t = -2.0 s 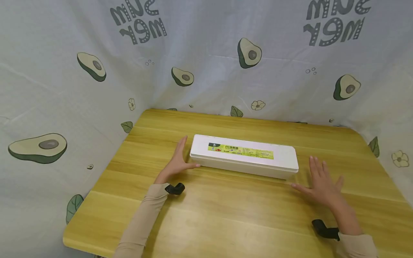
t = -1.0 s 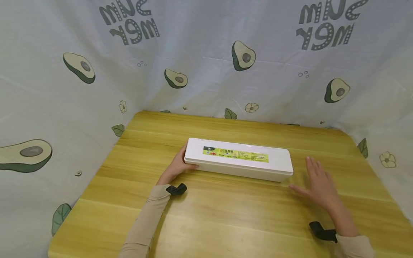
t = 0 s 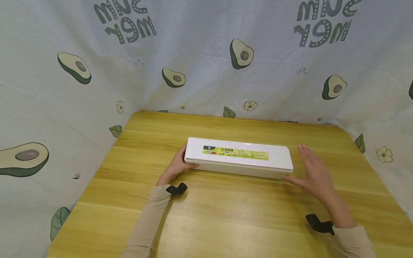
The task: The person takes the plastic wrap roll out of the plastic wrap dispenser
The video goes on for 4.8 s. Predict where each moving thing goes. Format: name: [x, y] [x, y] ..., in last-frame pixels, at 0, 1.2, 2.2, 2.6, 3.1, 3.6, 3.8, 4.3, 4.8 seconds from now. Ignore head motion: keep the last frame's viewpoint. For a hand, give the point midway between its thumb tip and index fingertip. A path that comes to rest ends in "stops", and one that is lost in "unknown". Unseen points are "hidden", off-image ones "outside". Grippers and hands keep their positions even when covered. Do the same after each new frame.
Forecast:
right hand: [301, 163] [282, 157] [261, 153] [258, 153] [251, 153] [244, 153] [240, 155] [235, 157] [235, 157]

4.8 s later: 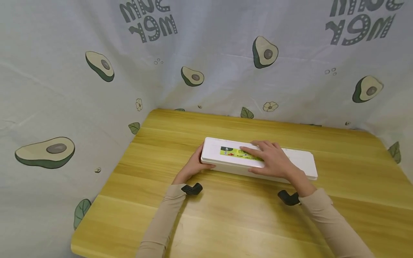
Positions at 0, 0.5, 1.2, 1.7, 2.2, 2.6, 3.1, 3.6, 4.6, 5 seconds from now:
white dispenser lid with green label: [257, 156] [258, 156] [261, 154] [265, 156] [270, 157] [275, 158] [281, 160] [288, 162] [299, 164] [305, 166]
right hand: [254, 160] [254, 161] [256, 159] [260, 160] [265, 161] [268, 162] [275, 164] [282, 166] [293, 165] [298, 166]

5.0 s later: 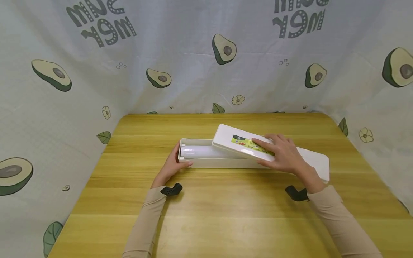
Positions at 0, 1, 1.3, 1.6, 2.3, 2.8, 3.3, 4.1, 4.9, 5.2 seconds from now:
white dispenser lid with green label: [270, 150] [276, 151] [278, 151] [280, 152] [285, 153] [286, 153] [290, 154] [296, 155] [300, 155] [301, 156]
right hand: [264, 151] [268, 152] [271, 152] [273, 153] [277, 153] [279, 153] [283, 153] [288, 153] [291, 152] [292, 152]

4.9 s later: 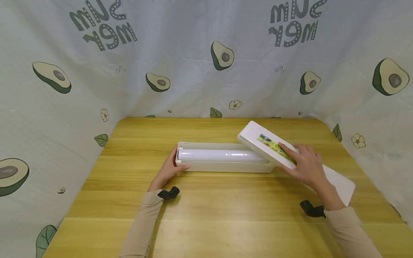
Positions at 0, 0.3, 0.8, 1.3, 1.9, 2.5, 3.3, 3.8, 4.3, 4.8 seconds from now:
white dispenser lid with green label: [295, 159] [296, 159] [297, 161] [299, 160] [303, 161] [306, 161] [309, 162] [314, 163] [318, 164] [322, 165]
right hand: [287, 155] [288, 156] [290, 157] [292, 155] [296, 153] [300, 153] [305, 150] [311, 151] [316, 151] [321, 152]

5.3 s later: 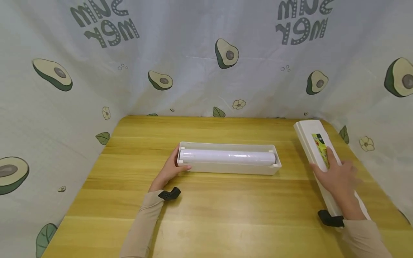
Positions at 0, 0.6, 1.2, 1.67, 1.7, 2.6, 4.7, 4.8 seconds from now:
white dispenser lid with green label: [331, 169] [334, 171] [337, 172] [339, 173] [339, 173] [340, 175] stops
right hand: [331, 155] [333, 156] [336, 157] [338, 156] stops

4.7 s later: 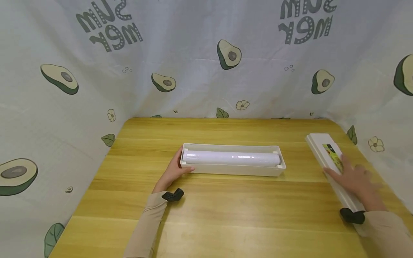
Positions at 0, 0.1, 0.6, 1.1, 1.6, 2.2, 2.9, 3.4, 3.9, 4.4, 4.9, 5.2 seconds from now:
right hand: [346, 161] [346, 160] [342, 159] [337, 159] [332, 158] [327, 158] [324, 156] [320, 156] [315, 154] [310, 154] [306, 154] [303, 154]

